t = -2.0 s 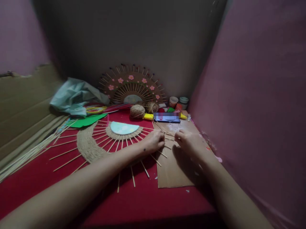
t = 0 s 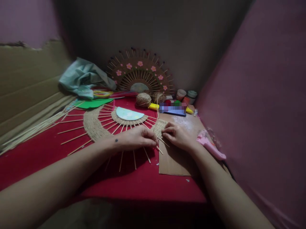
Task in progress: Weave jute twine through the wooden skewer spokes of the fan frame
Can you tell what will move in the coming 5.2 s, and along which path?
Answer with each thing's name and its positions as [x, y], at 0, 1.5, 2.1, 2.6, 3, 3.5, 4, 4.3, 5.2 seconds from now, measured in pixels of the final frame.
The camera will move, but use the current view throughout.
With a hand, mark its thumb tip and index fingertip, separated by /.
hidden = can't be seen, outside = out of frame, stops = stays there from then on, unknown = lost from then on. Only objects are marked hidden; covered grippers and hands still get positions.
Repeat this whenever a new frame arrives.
woven skewer fan frame: [127, 128] [129, 131] [129, 130] [128, 131] [127, 132] [122, 133] [120, 135] [120, 136] [122, 136]
jute twine strand: [157, 130] [160, 151] [148, 144] [142, 145] [137, 148] [132, 148] [128, 154] [129, 162] [130, 179]
left hand: [157, 146]/[158, 149] [161, 170]/[161, 180] [136, 155]/[139, 157] [128, 156]/[132, 159] [125, 159]/[129, 162] [123, 162]/[126, 167] [118, 177]/[122, 176] [118, 187]/[121, 188] [116, 211]/[114, 216]
right hand: [164, 134]/[160, 135] [156, 145]/[159, 148] [160, 146]/[158, 144] [160, 142]/[157, 143] [148, 154]/[143, 156] [141, 155]/[133, 159] [136, 159]/[129, 166] [131, 165]/[130, 170] [131, 167]/[133, 169]

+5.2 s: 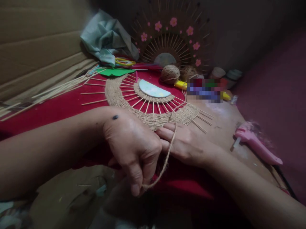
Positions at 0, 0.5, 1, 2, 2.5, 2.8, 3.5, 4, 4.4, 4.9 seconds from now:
jute twine strand: [167, 160] [172, 167] [164, 151] [161, 146] [172, 161] [169, 159] [148, 127] [150, 120] [147, 121] [124, 137]
left hand: [150, 197]/[152, 207] [143, 196]/[143, 224] [137, 171]/[131, 180] [135, 171]/[142, 180] [146, 190]/[149, 195] [145, 185]/[143, 194] [134, 123]/[131, 129] [129, 122]/[128, 128] [126, 120]/[123, 129] [120, 140]/[119, 145]
right hand: [160, 145]/[158, 147] [157, 150]/[158, 150] [158, 146]/[158, 145] [165, 134]/[156, 137] [159, 150]/[162, 151] [163, 147]/[161, 146] [163, 148]/[164, 150] [178, 123]/[175, 120] [170, 132]/[166, 132] [138, 132]/[131, 134]

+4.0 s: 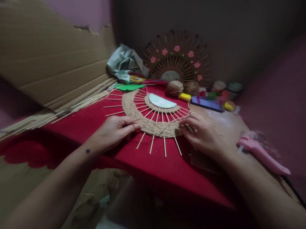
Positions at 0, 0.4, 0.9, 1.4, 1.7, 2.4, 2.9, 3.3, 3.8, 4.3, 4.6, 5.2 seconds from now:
jute twine strand: [158, 125] [155, 126] [137, 138] [137, 149] [138, 152] [141, 127] [140, 127] [128, 126] [117, 129] [122, 119] [130, 116] [130, 99]
left hand: [141, 127]/[139, 132] [139, 125]/[136, 133] [134, 140]/[132, 145] [131, 149]/[129, 155] [131, 152]/[130, 158] [133, 125]/[131, 127] [133, 125]/[128, 127] [123, 123]/[123, 127] [112, 128]/[110, 133] [118, 116]/[118, 118] [124, 111]/[125, 113] [125, 111]/[123, 113]
right hand: [182, 129]/[179, 127] [174, 136]/[171, 136] [147, 135]/[142, 137] [145, 140]/[144, 140] [146, 138]/[142, 137] [153, 136]/[153, 139] [152, 129]/[147, 132] [134, 130]/[134, 133] [128, 125]/[128, 127] [132, 124]/[131, 126] [134, 123]/[130, 122] [131, 119]/[134, 95]

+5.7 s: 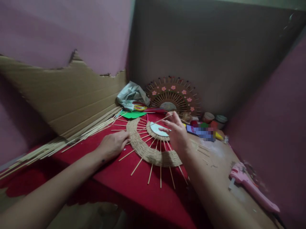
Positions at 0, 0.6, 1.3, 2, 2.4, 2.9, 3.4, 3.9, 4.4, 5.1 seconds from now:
jute twine strand: [154, 123] [168, 105] [163, 125] [156, 128] [155, 129] [120, 137] [119, 130] [119, 131] [124, 144] [136, 140]
left hand: [130, 140]/[130, 140] [129, 140]/[127, 142] [128, 139]/[128, 140] [124, 136]/[125, 138] [119, 136]/[121, 138] [114, 133]/[116, 136] [107, 134]/[113, 133] [109, 134]/[114, 134] [122, 140]/[123, 142] [125, 143]/[126, 146]
right hand: [166, 121]/[174, 108] [194, 85]/[195, 79] [153, 150]/[146, 147] [134, 142]/[130, 144] [131, 139]/[128, 140] [126, 135]/[125, 136] [128, 134]/[128, 135] [129, 135]/[127, 135] [130, 150]/[128, 153] [138, 159]/[137, 163]

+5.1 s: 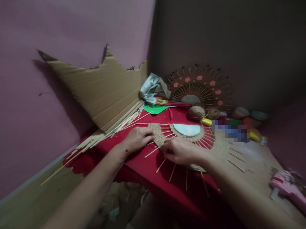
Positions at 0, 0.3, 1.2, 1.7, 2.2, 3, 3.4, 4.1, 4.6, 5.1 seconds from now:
jute twine strand: [163, 134] [176, 129] [178, 125] [180, 128] [162, 121] [172, 120] [172, 121] [154, 119] [151, 117] [177, 114]
left hand: [153, 137]/[154, 140] [150, 136]/[152, 139] [138, 144]/[138, 148] [148, 133]/[147, 135] [138, 127]/[138, 128] [134, 129]/[133, 130] [135, 129]/[136, 131] [140, 129]/[140, 130] [143, 123]/[144, 125] [147, 122]/[151, 121]
right hand: [167, 153]/[166, 157] [155, 142]/[152, 143] [154, 141]/[154, 141] [153, 142]/[152, 141] [155, 143]/[152, 143] [146, 127]/[145, 128] [148, 127]/[146, 128] [157, 116]/[156, 117] [155, 114]/[154, 115] [148, 116]/[146, 116]

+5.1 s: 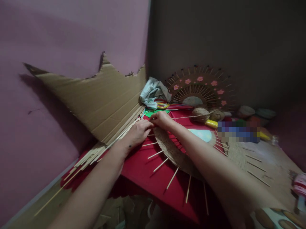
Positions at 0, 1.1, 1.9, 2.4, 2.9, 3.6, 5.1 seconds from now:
woven skewer fan frame: [195, 153] [196, 156] [195, 158] [196, 158] [197, 159] [202, 163] [209, 157]
jute twine strand: [181, 118] [176, 128] [183, 118] [190, 104] [178, 122] [189, 127] [161, 130]
left hand: [151, 129]/[154, 128] [151, 129]/[152, 132] [151, 132]/[151, 136] [151, 133]/[151, 137] [152, 133]/[152, 136] [158, 137]/[156, 139] [157, 144]/[159, 146]
right hand: [151, 122]/[149, 122] [202, 124]/[200, 125] [217, 101]/[216, 103] unknown

